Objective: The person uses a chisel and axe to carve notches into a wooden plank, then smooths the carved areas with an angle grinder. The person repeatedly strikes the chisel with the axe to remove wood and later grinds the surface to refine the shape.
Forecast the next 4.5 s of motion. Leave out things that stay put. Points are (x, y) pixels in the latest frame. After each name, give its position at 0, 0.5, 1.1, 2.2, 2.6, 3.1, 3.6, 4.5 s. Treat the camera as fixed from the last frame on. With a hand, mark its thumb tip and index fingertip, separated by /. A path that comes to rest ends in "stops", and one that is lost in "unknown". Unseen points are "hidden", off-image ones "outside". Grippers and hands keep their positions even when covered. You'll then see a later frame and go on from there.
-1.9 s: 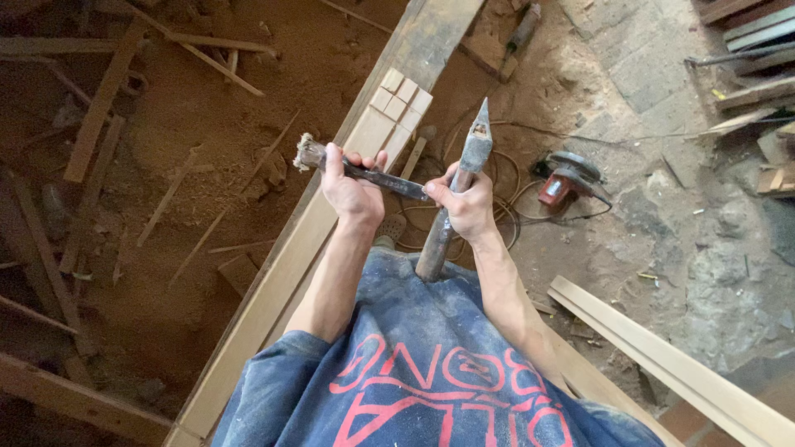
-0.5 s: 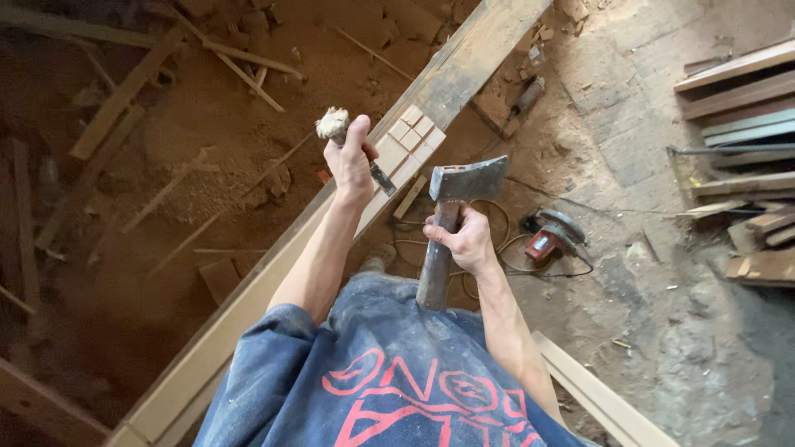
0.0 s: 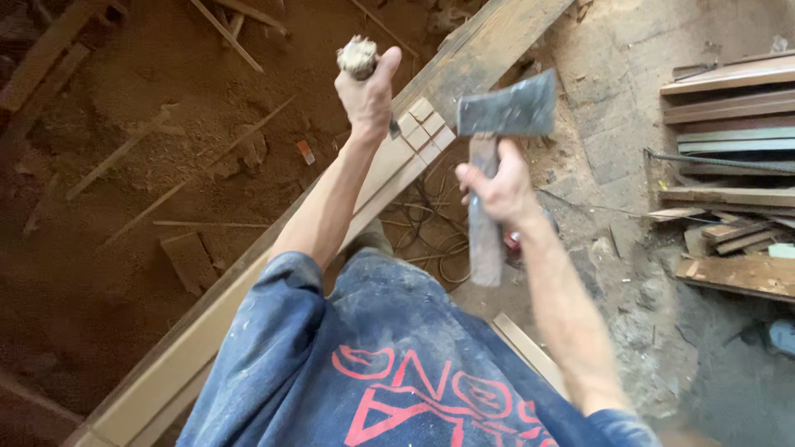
steel chisel with frayed wooden handle: (373, 89) (378, 102) (379, 111) (390, 117) (397, 108) (383, 104) (378, 106) (376, 120)
hand axe with wooden handle: (486, 168) (459, 87) (441, 65) (481, 39) (434, 66) (438, 51) (443, 48) (393, 91)
left hand: (390, 51)/(384, 65) (391, 69)/(390, 81) (392, 83)/(391, 86) (401, 91)/(393, 84) (408, 98)/(406, 96) (396, 81)/(390, 78) (391, 84)/(391, 85) (393, 96)/(392, 96)
right hand: (463, 169)/(476, 155) (426, 69)/(438, 61) (405, 42)/(412, 20) (414, 70)/(425, 40) (378, 35)/(403, 41) (401, 23)/(410, 17) (394, 18)/(403, 8) (361, 87)/(375, 64)

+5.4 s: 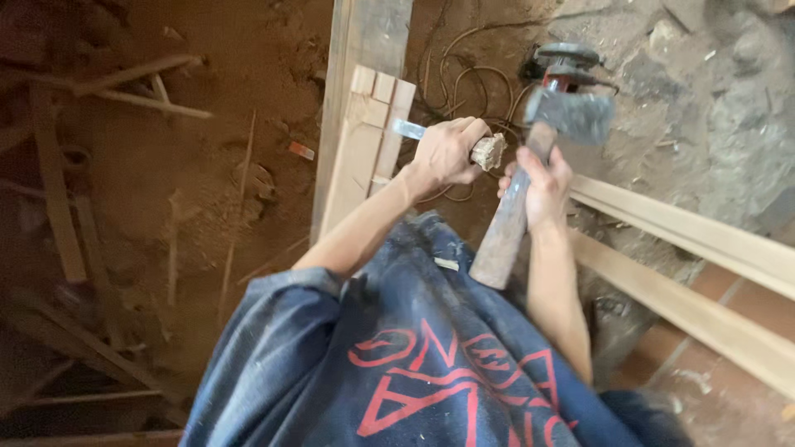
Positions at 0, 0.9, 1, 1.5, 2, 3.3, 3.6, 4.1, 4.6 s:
steel chisel with frayed wooden handle: (445, 139) (449, 112) (440, 113) (439, 110) (420, 96) (307, 130) (263, 158) (257, 247) (264, 319)
hand axe with wooden handle: (532, 174) (517, 192) (506, 207) (524, 207) (563, 186) (405, 114) (414, 131) (365, 144) (287, 282)
long pale notched wooden plank: (345, 211) (345, 211) (345, 211) (345, 211) (345, 211) (342, 261) (313, 282) (225, 320) (248, 368)
left hand: (483, 158)/(484, 136) (474, 118)/(473, 104) (475, 118)/(474, 102) (477, 124)/(474, 99) (455, 115)/(448, 101) (324, 110)/(310, 116) (281, 141)/(258, 147) (297, 216)/(240, 206) (269, 293)/(232, 292)
right hand: (523, 150)/(527, 148) (532, 169)/(550, 160) (496, 187)/(519, 158) (514, 180)/(528, 170) (545, 166)/(561, 156) (389, 125)/(394, 103) (394, 139)/(398, 124) (345, 162)/(345, 149) (273, 302)/(265, 288)

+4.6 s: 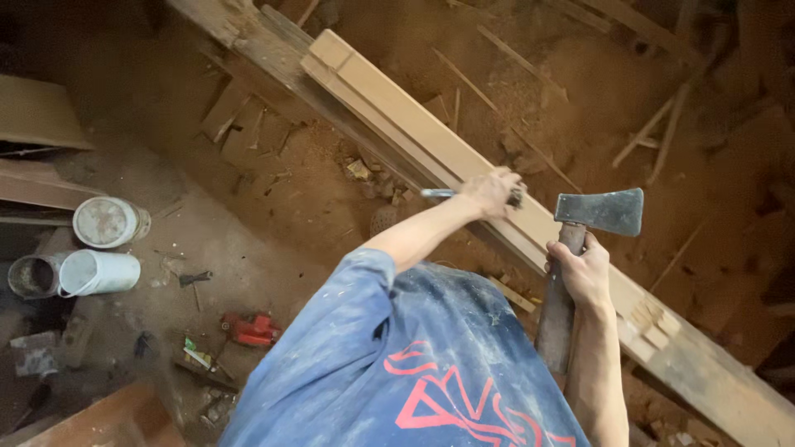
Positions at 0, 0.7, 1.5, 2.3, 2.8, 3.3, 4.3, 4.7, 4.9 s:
steel chisel with frayed wooden handle: (472, 195) (329, 141) (336, 63) (350, 90) (357, 85) (360, 94) (329, 85) stops
hand axe with wooden handle: (569, 261) (397, 126) (401, 108) (425, 56) (428, 63) (444, 59) (388, 93) (367, 64) (377, 49)
long pale notched wooden plank: (482, 192) (487, 143) (410, 168) stops
left hand: (507, 213)/(514, 181) (376, 152)/(370, 114) (361, 39)/(353, 51) (372, 73)/(368, 77) (376, 80)/(374, 78) (377, 89)/(377, 85) (352, 66)/(346, 71) stops
right hand: (549, 241)/(557, 235) (376, 114)/(384, 111) (378, 97)/(387, 92) (395, 12)/(402, 8) (399, 39)/(406, 21) (422, 27)/(427, 22) (367, 88)/(377, 78) (344, 55)/(356, 44) (347, 26)/(354, 17)

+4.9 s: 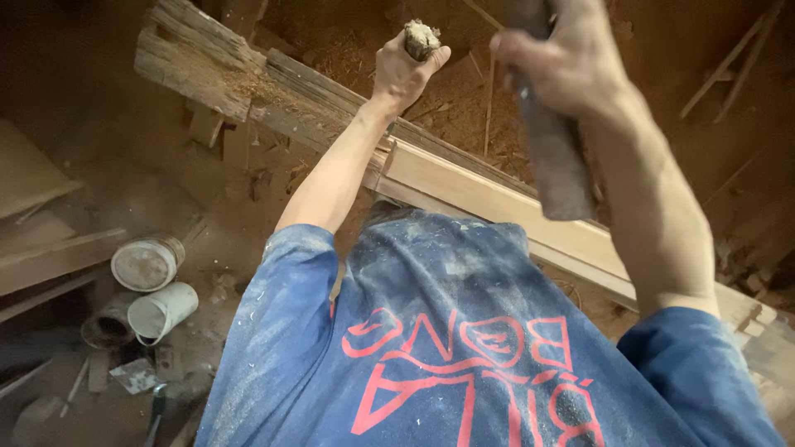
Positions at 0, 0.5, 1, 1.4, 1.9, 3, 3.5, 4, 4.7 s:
steel chisel with frayed wooden handle: (410, 70) (405, 84) (411, 68) (411, 84) (406, 60) (469, 217) (553, 265) (598, 253) (620, 253)
hand axe with wooden handle: (544, 81) (509, 90) (539, 82) (506, 106) (504, 125) (549, 266) (608, 333) (633, 337) (724, 315)
long pale notched wooden plank: (565, 246) (565, 246) (565, 246) (565, 246) (565, 246) (682, 237) (736, 224) (714, 185) (637, 262)
left hand: (446, 49)/(431, 50) (439, 61)/(429, 47) (442, 61)/(429, 56) (442, 60)/(435, 51) (427, 49)/(413, 51) (497, 252)/(468, 216) (596, 280)/(587, 248) (605, 292)/(635, 257) (634, 278)/(653, 248)
right hand: (502, 41)/(509, 20) (479, 80)/(487, 55) (499, 44)/(506, 40) (475, 84)/(482, 62) (479, 126)/(487, 113) (534, 269)/(545, 260) (602, 316)/(606, 314) (634, 314)/(654, 321) (709, 295)/(726, 296)

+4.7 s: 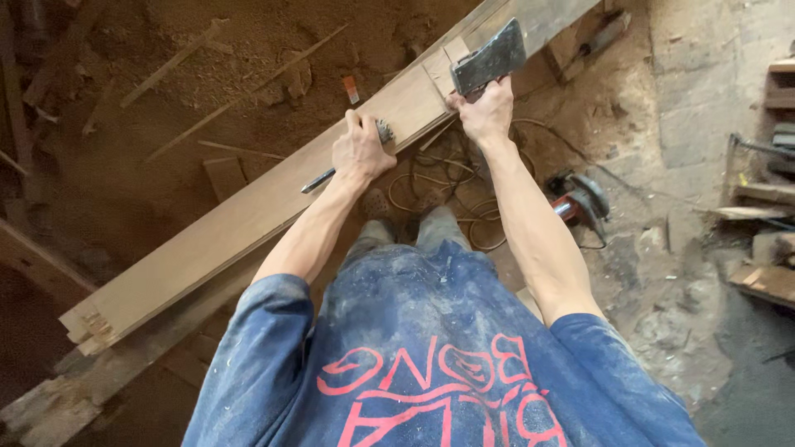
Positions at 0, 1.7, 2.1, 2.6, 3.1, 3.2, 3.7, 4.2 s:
steel chisel with frayed wooden handle: (348, 161) (391, 46) (388, 52) (383, 56) (388, 67) (394, 72) (393, 92) (383, 98)
hand axe with wooden handle: (486, 93) outside (508, 13) (432, 25) (409, 22) (460, 17) (410, 100) (471, 186)
long pale notched wooden plank: (267, 211) (227, 225) stops
left hand: (389, 158)/(368, 124) (410, 14)/(406, 16) (404, 24)/(401, 13) (397, 28)/(397, 25) (402, 40)/(400, 34) (404, 42)/(402, 33) (402, 58)/(399, 57) (420, 75)/(406, 81)
right hand: (450, 99)/(468, 78) outside outside (378, 28)/outside (359, 5)/outside outside (388, 88)/(407, 76) (439, 180)/(465, 170)

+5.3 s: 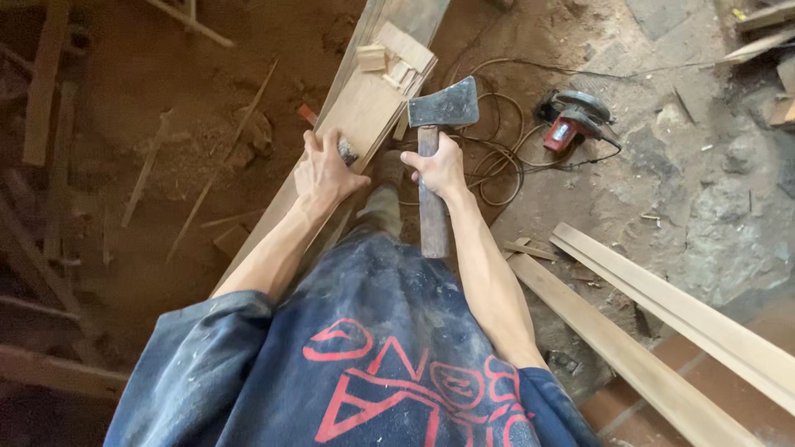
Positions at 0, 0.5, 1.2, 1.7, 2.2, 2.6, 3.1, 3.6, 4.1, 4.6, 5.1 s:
steel chisel with frayed wooden handle: (340, 156) (332, 182) (306, 74) (390, 81) (392, 72) (386, 74) (386, 67) (380, 64) (372, 60) (354, 63) (223, 54)
hand axe with wooden handle: (432, 161) (410, 149) (400, 162) (428, 152) (440, 141) (383, 131) (387, 153) (384, 166) (388, 152) (373, 177) (396, 197)
long pale notched wooden plank: (280, 230) (273, 241) (145, 69) (145, 69) (145, 69) (145, 69) (145, 69) (145, 69) (145, 69) (145, 69) (59, 63)
left hand: (365, 181)/(335, 129) (373, 178)/(338, 144) (354, 97)/(333, 52) (408, 107)/(418, 91) (418, 93)/(414, 77) (416, 91)/(417, 77) (413, 95)/(419, 78) (403, 97)/(411, 78) (389, 85)/(394, 67) (380, 85)/(378, 84) (287, 41)/outside
right hand: (403, 153)/(419, 145) (380, 131)/(400, 125) (386, 143)/(395, 138) (420, 125)/(441, 119) (427, 120)/(461, 114) (398, 113)/(427, 103) (392, 129)/(419, 127) (390, 140)/(406, 139) (386, 129)/(398, 124) (364, 158)/(378, 154) (393, 174)/(399, 175)

